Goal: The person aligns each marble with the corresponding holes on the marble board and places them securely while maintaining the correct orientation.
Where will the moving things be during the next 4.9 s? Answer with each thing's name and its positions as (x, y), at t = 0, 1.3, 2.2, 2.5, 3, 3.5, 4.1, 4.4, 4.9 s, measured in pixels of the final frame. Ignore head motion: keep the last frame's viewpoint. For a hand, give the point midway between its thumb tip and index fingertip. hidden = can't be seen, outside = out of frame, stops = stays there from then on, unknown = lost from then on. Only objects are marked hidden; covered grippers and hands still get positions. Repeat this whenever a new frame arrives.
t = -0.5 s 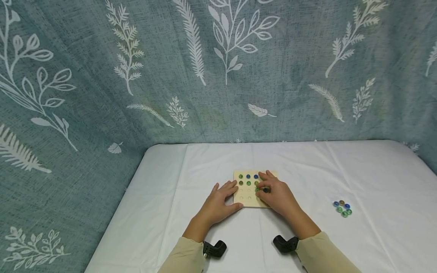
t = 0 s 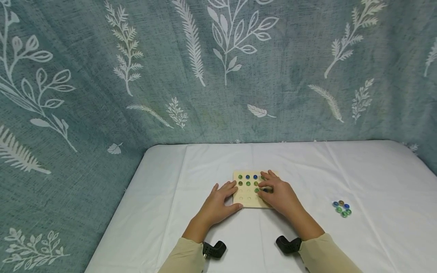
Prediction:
amber glass marble: (341, 202) hidden hidden hidden (341, 204) (338, 196) (302, 186) (282, 186) (262, 186)
right hand: (262, 188) (343, 193) (340, 196) (340, 198) (338, 199) (337, 190) (302, 183) (284, 182) (263, 184)

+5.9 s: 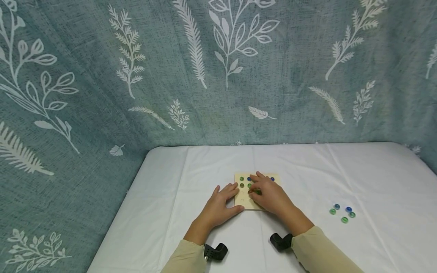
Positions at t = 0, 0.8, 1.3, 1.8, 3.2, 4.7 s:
light blue glass marble: (337, 206) (337, 206) (337, 206) (337, 206) (336, 205) (310, 191)
right hand: (253, 192) (263, 187) (297, 186) (332, 188) (332, 198) (309, 189)

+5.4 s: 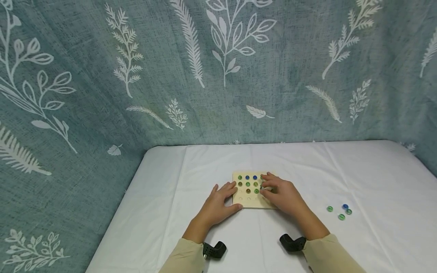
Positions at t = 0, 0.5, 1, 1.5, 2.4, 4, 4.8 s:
light blue glass marble: (262, 188) (245, 190) (241, 191) stops
right hand: (263, 187) (247, 189) (244, 189) (243, 189) (257, 187) (345, 196) (342, 202)

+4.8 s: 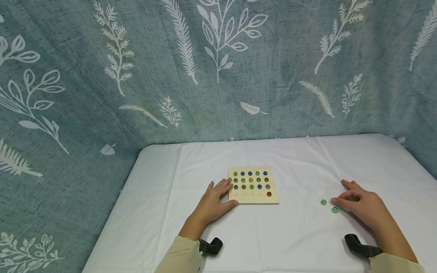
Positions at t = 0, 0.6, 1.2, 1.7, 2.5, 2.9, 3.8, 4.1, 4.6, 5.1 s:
dark blue glass marble: (336, 199) (335, 199) (335, 196) (309, 185) (266, 189) (261, 192) stops
right hand: (335, 196) (333, 196) (332, 193) (307, 183) (267, 188) (263, 191) (264, 192) (274, 189) (307, 186) (321, 191)

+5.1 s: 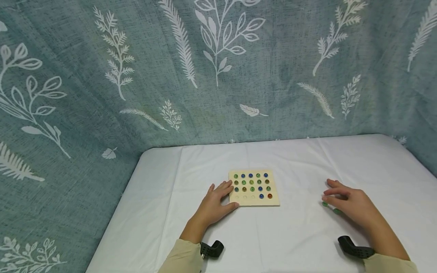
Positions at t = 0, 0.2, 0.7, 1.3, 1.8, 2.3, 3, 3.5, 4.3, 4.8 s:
green glass marble: (324, 203) (324, 203) (324, 203) (324, 203) (316, 198) (275, 193) (254, 194) stops
right hand: (322, 192) (322, 196) (321, 199) (320, 200) (313, 195) (276, 193) (255, 195) (254, 195) (268, 190) (302, 190)

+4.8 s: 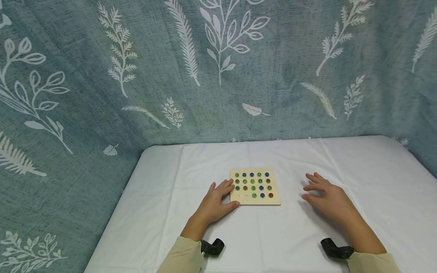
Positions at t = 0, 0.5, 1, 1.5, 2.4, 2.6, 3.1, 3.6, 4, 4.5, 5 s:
dark green glass marble: (327, 203) (327, 202) (327, 202) (327, 202) (303, 197) (286, 196) (254, 196) (247, 195) stops
right hand: (303, 190) (323, 194) (323, 199) (323, 199) (302, 195) (287, 195) (255, 196) (248, 194) (248, 194) (251, 194) (273, 195)

